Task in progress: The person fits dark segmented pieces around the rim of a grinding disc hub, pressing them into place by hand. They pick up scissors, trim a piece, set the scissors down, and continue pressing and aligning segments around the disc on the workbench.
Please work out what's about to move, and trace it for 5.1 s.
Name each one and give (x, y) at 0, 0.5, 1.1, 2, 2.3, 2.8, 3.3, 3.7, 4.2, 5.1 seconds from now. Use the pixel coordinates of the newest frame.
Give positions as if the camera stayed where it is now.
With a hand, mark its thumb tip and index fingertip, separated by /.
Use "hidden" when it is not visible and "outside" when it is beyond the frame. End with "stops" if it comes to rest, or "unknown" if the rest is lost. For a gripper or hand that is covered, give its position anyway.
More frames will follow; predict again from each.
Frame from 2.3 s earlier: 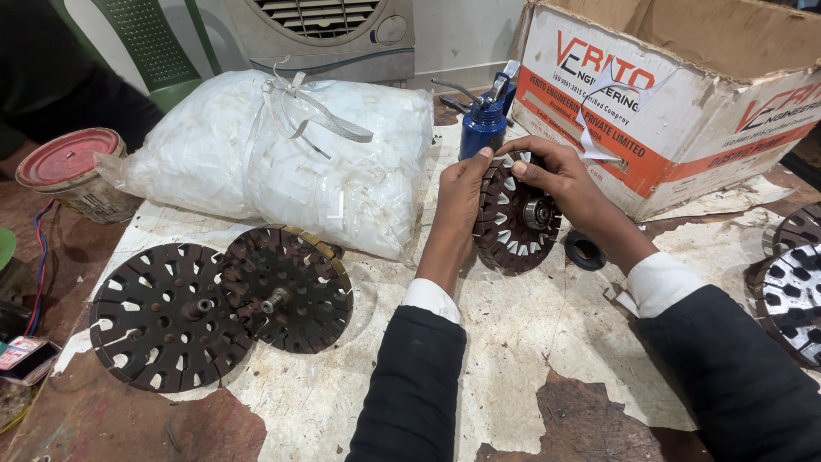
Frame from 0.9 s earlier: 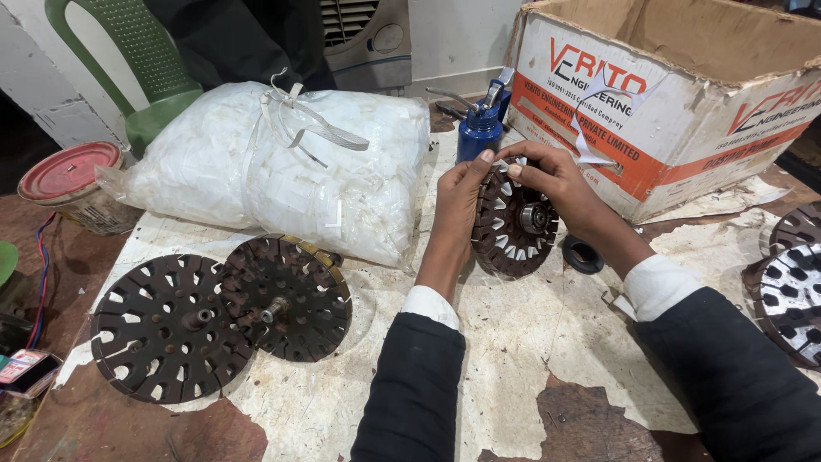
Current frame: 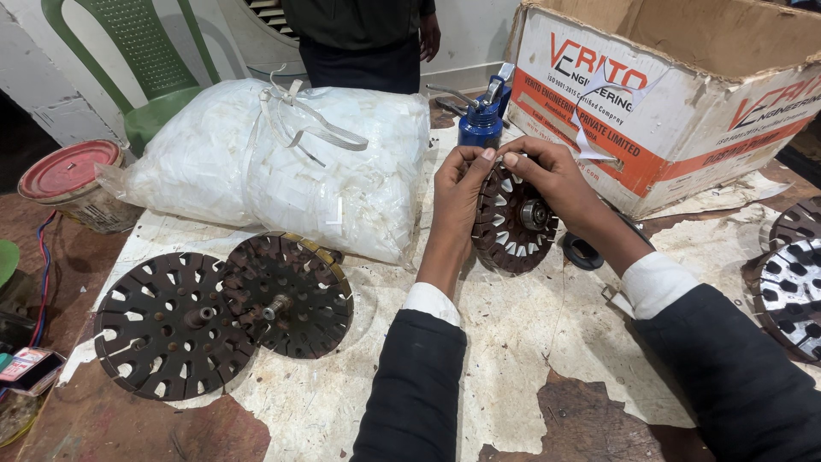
large black-handled scissors: (576, 239) (576, 239) (576, 239) (576, 239) (576, 239) (576, 239) (576, 239) (576, 239) (576, 239) (575, 215)
left hand: (491, 151)/(492, 157) (487, 157)/(494, 158) (489, 156)/(496, 156) (488, 155)/(495, 182) (487, 154)/(499, 173) (488, 156)/(498, 173) (486, 156)/(496, 171) (487, 157)/(495, 168) (486, 156)/(495, 160) (517, 163)/(493, 173)
right hand: (509, 158)/(497, 162) (502, 156)/(499, 166) (507, 156)/(502, 167) (517, 174)/(500, 160) (517, 173)/(500, 160) (515, 169)/(502, 159) (514, 168)/(501, 160) (514, 168)/(499, 160) (516, 164)/(498, 159) (598, 255)/(593, 227)

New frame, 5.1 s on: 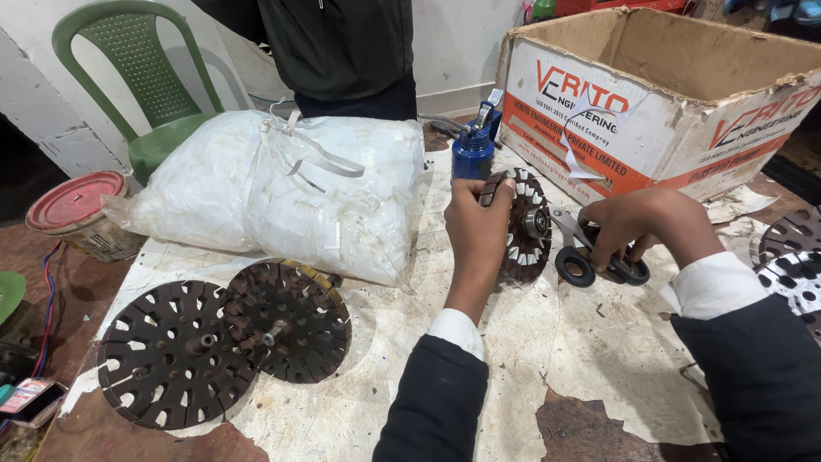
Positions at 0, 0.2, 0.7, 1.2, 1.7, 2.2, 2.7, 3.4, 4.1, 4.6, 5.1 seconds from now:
dark slotted metal disc with white inserts: (525, 226) (527, 226) (487, 200) (490, 203) (494, 195) (492, 188) (486, 186) stops
large black-handled scissors: (571, 231) (573, 229) (559, 210) (529, 165) (545, 131) (539, 170) (545, 173) (551, 186) (555, 184) (555, 183) (548, 181)
left hand: (511, 182)/(488, 192) (505, 180)/(489, 194) (478, 172)/(462, 179) (494, 182)/(456, 160) (500, 183)/(479, 167) (498, 179)/(478, 172) (486, 174)/(466, 173) (480, 177)/(461, 183) stops
right hand: (595, 270)/(589, 242) (580, 268)/(591, 241) (579, 213)/(563, 212) (587, 220)/(531, 176) (538, 178)/(528, 135) (542, 232)/(554, 172) (564, 241)/(574, 192) (566, 252)/(578, 192) (575, 247)/(580, 198) (571, 245)/(580, 197) (569, 244)/(572, 193)

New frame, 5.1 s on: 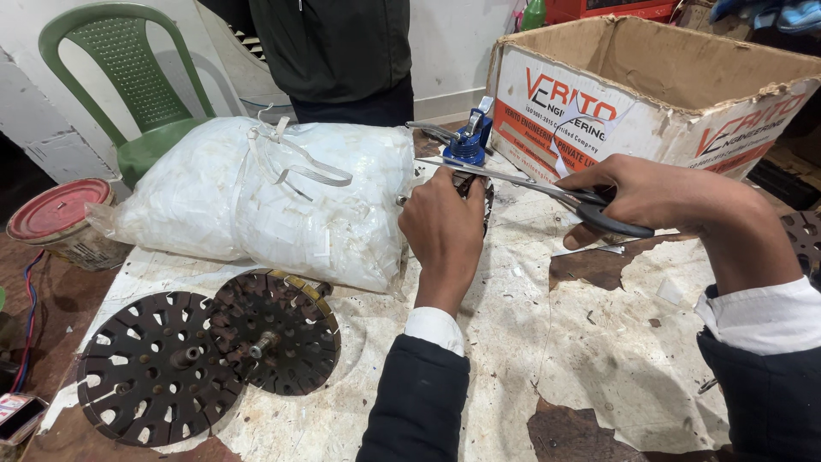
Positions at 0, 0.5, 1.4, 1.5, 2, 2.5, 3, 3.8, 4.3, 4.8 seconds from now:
large black-handled scissors: (539, 187) (535, 188) (541, 188) (538, 189) (543, 187) (539, 187) (543, 186) (538, 187) (552, 193) (556, 191)
left hand: (476, 183)/(458, 186) (477, 184)/(458, 187) (481, 184)/(461, 186) (482, 183)/(463, 187) (488, 185)/(469, 190) (496, 186)/(475, 186) (494, 183)/(474, 184) (491, 186)/(472, 189) stops
right hand: (560, 249)/(563, 198) (546, 253)/(556, 196) (554, 250)/(570, 197) (552, 251)/(568, 199) (564, 254)/(568, 199) (551, 250)/(569, 193) (574, 254)/(572, 194) (557, 245)/(562, 193) (573, 255)/(576, 206) (577, 252)/(573, 203)

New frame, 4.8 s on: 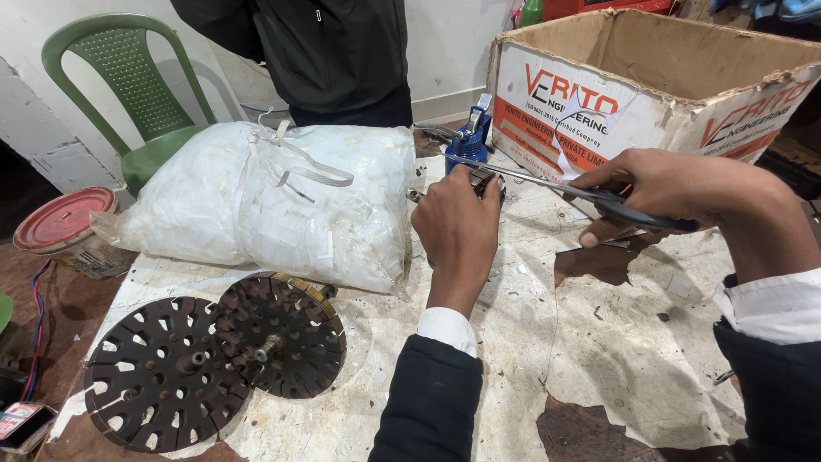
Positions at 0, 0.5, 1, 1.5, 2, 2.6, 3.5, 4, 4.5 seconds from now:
dark slotted metal disc with white inserts: (485, 191) (476, 187) (478, 192) (487, 207) (487, 206) (495, 200) (488, 203) (482, 203) (461, 232)
large black-handled scissors: (559, 187) (545, 189) (546, 187) (553, 194) (553, 196) (565, 191) (568, 238) (604, 261) (604, 261)
left hand: (496, 183)/(473, 190) (480, 180)/(462, 189) (480, 173)/(458, 178) (488, 175)/(464, 171) (491, 178)/(467, 172) (499, 183)/(476, 171) (492, 178)/(466, 172) (488, 171)/(462, 164) (457, 171)/(467, 173)
right hand: (582, 248)/(577, 199) (573, 258)/(571, 189) (555, 246)/(565, 203) (546, 244)/(575, 208) (555, 251)/(572, 211) (556, 243)/(588, 212) (554, 276)/(580, 251) (503, 164)/(482, 167) (487, 175)/(461, 175)

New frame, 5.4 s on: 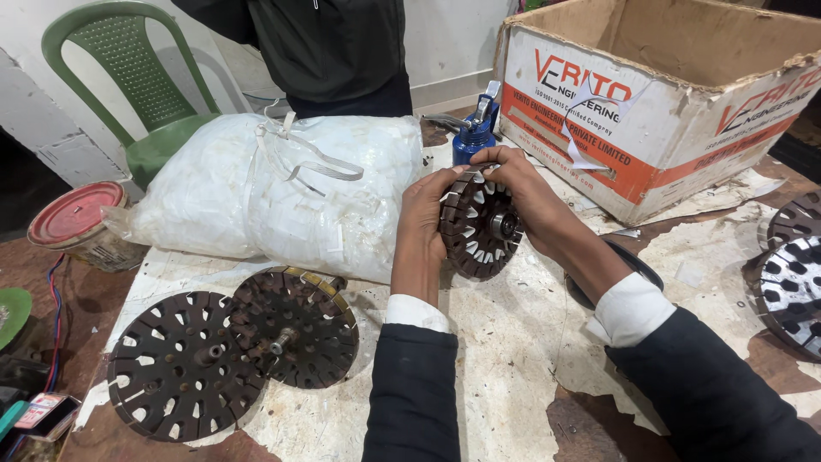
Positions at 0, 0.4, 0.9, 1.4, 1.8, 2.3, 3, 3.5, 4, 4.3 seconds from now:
left hand: (458, 169)/(465, 168) (465, 168)/(471, 168) (467, 169)/(473, 167) (463, 169)/(470, 168) (458, 169)/(463, 170) (465, 153)/(461, 175) (454, 159)/(462, 182) (469, 158)/(469, 178) (461, 159)/(468, 182) (460, 158)/(469, 181)
right hand: (492, 172)/(475, 161) (493, 169)/(480, 160) (496, 172)/(482, 161) (494, 170)/(480, 161) (493, 178)/(472, 166) (483, 177)/(471, 163) (478, 181)/(473, 162) (484, 176)/(479, 161) stops

